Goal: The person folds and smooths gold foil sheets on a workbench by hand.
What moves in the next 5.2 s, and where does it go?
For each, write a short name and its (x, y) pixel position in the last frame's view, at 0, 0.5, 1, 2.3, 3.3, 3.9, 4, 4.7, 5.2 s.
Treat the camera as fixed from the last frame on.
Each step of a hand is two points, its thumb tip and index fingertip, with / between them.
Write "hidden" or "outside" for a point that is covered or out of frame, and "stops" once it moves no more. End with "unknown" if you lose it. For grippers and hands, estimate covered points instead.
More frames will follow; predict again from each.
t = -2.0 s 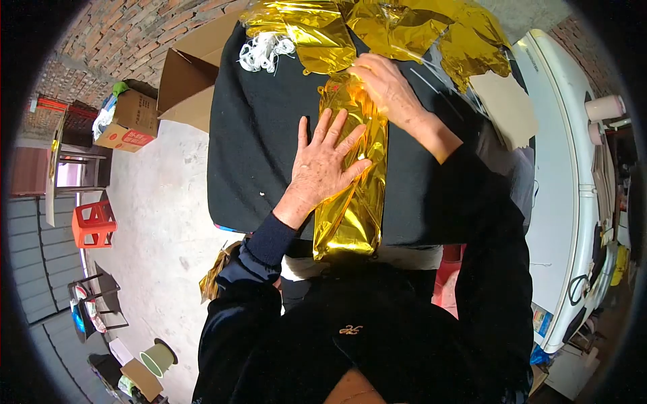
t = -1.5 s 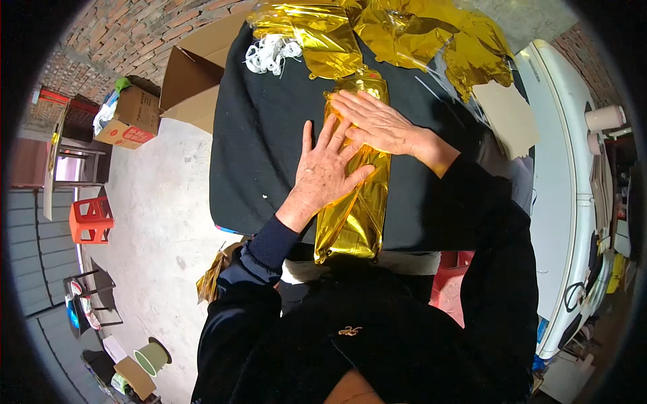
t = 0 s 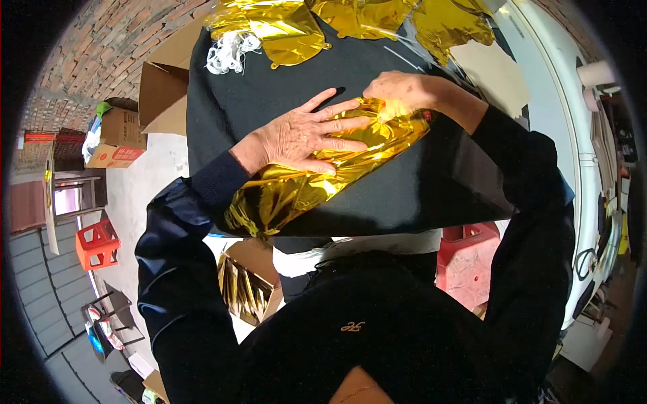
gold foil balloon: (329, 160) (338, 139) (339, 166) (336, 169) (337, 182) (328, 148) (328, 149) (321, 143) (318, 145)
left hand: (335, 171)/(365, 149) (336, 159)/(352, 123) (358, 161)/(358, 124) (358, 163)/(358, 127) (360, 181)/(365, 139) (332, 175)/(354, 142) (335, 176)/(354, 143) (327, 167)/(330, 136) (328, 204)/(314, 194)
right hand: (384, 122)/(373, 104) (393, 168)/(386, 158) (380, 209)/(376, 200) (391, 244)/(387, 190) (375, 230)/(358, 216) (358, 169)/(354, 164) (356, 167)/(354, 164) (346, 151)/(342, 157) (346, 151)/(348, 159)

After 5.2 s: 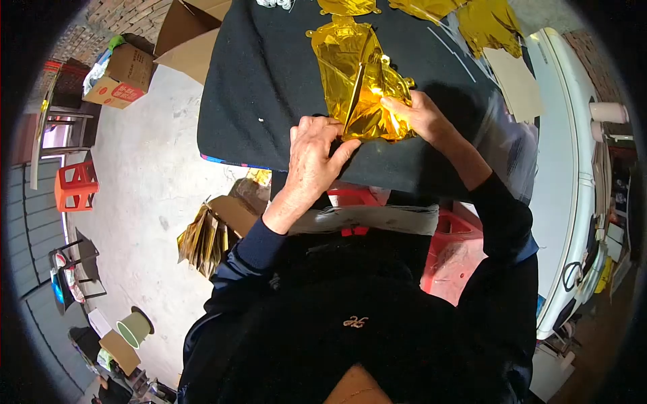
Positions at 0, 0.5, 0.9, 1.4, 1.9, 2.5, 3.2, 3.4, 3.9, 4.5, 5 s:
left hand: (354, 146)/(342, 133) (348, 134)/(336, 135) (345, 133)/(338, 134) (347, 135)/(338, 133) (345, 134)/(337, 132) (344, 129)/(333, 133) (342, 133)/(333, 126) (343, 125)/(341, 92) (389, 126)/(373, 81) (386, 125)/(372, 81) (382, 122)/(370, 81)
right hand: (381, 100)/(380, 111) (381, 101)/(379, 110) (380, 98)/(372, 98) (405, 116)/(409, 113) (404, 127)/(412, 127) (406, 128)/(412, 131) (400, 130)/(408, 130) (400, 129)/(407, 130) (399, 130)/(408, 132) (413, 128)/(417, 121) (387, 111)/(395, 95)

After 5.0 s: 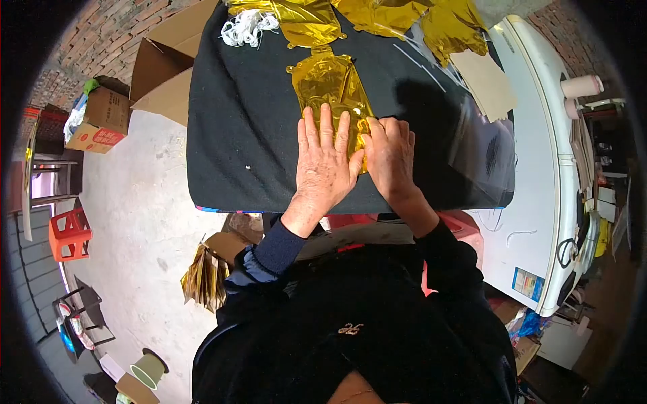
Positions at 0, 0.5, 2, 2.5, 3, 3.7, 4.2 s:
gold foil balloon: (334, 113) (333, 114) (334, 115) (337, 114) (355, 120) (371, 153) (373, 163)
left hand: (361, 152)/(344, 113) (355, 152)/(342, 113) (355, 151)/(352, 116) (357, 153)/(354, 117) (353, 168)/(366, 132) (343, 184)/(378, 168) (339, 186)/(377, 175)
right hand: (364, 139)/(370, 122) (361, 127)/(367, 125) (374, 179)/(375, 145) (351, 184)/(361, 131) (342, 208)/(363, 151) (365, 124)/(357, 112) (374, 139)/(375, 129)

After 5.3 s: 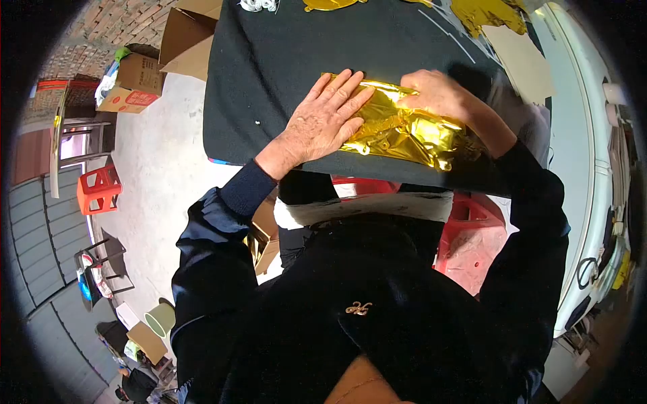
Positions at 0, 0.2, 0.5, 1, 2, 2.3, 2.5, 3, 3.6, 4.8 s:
right hand: (400, 103)/(404, 96) (381, 115)/(383, 95) (373, 145)/(370, 132) (372, 133)/(366, 126) (364, 151)/(361, 127) (366, 141)/(363, 129) (368, 140)/(365, 134) (376, 153)/(371, 146) (370, 148)/(375, 94) (360, 144)/(380, 94)

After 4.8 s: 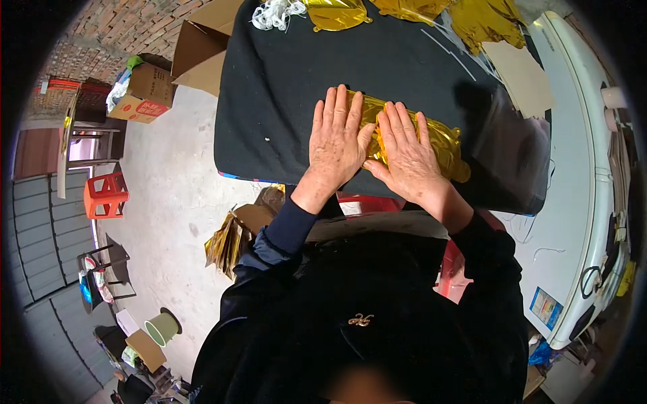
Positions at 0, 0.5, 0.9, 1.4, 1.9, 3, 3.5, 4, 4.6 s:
gold foil balloon: (392, 135) (395, 146) (391, 161) (373, 181) (377, 186) (366, 139) (370, 140) (358, 144) (360, 143)
left hand: (373, 127)/(357, 95) (386, 144)/(373, 98) (387, 152)/(384, 104) (369, 165)/(395, 128) (367, 171)/(396, 131) (357, 113)/(395, 112) (345, 154)/(360, 129) (344, 175)/(335, 175) (337, 141)/(325, 144)
right hand: (365, 162)/(384, 114) (379, 176)/(404, 132) (407, 176)/(418, 137) (437, 224)/(428, 201) (399, 212)/(383, 195) (375, 135)/(383, 139) (378, 134)/(392, 140) (376, 135)/(385, 138) (379, 134)/(384, 137)

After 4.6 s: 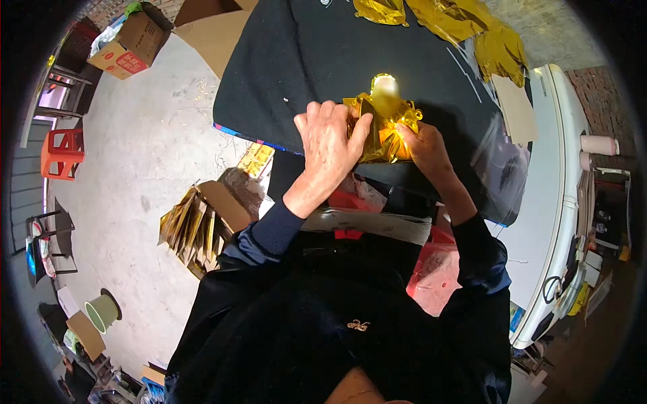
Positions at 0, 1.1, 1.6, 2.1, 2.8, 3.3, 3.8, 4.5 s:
left hand: (368, 119)/(352, 119) (399, 171)/(392, 118) (400, 167)/(388, 119) (399, 165)/(388, 119) (400, 165)/(389, 119) (396, 164)/(391, 119) (391, 158)/(390, 119) (386, 156)/(387, 118)
right hand: (398, 125)/(396, 130) (396, 128)/(399, 132) (414, 121)/(412, 119) (499, 89)/(499, 77) (547, 350)/(581, 359) (493, 333)/(514, 330) (370, 188)/(403, 143) (373, 188)/(403, 145)

